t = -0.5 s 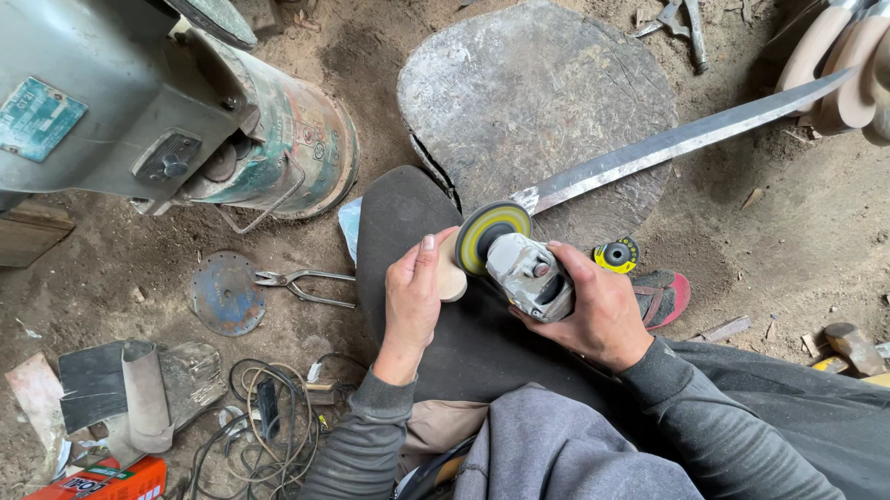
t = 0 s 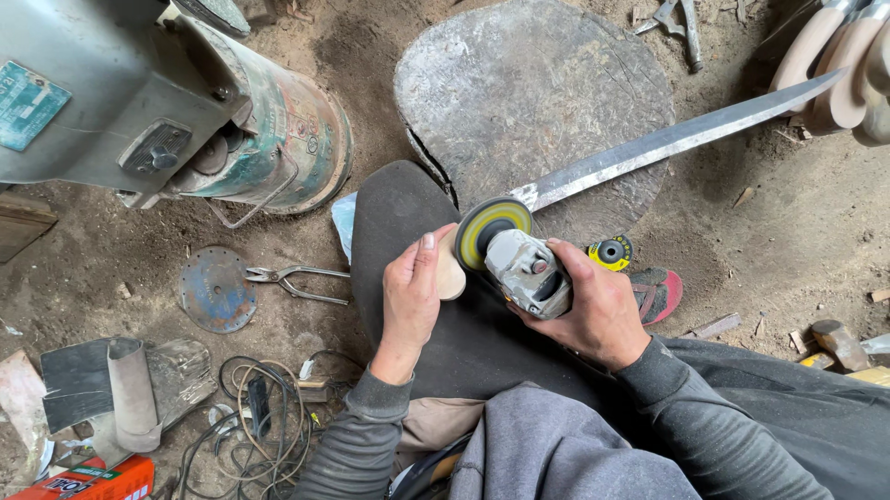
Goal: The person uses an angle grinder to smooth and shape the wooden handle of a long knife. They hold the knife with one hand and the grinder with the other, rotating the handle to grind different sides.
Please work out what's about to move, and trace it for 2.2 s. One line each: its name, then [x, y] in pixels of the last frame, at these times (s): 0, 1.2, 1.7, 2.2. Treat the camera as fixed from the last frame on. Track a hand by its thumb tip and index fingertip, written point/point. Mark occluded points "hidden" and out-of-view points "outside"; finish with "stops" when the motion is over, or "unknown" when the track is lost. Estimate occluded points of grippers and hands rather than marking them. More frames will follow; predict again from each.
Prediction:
right hand: [517, 307]/[549, 241] [515, 305]/[554, 238] [514, 306]/[563, 238] [518, 307]/[571, 237]

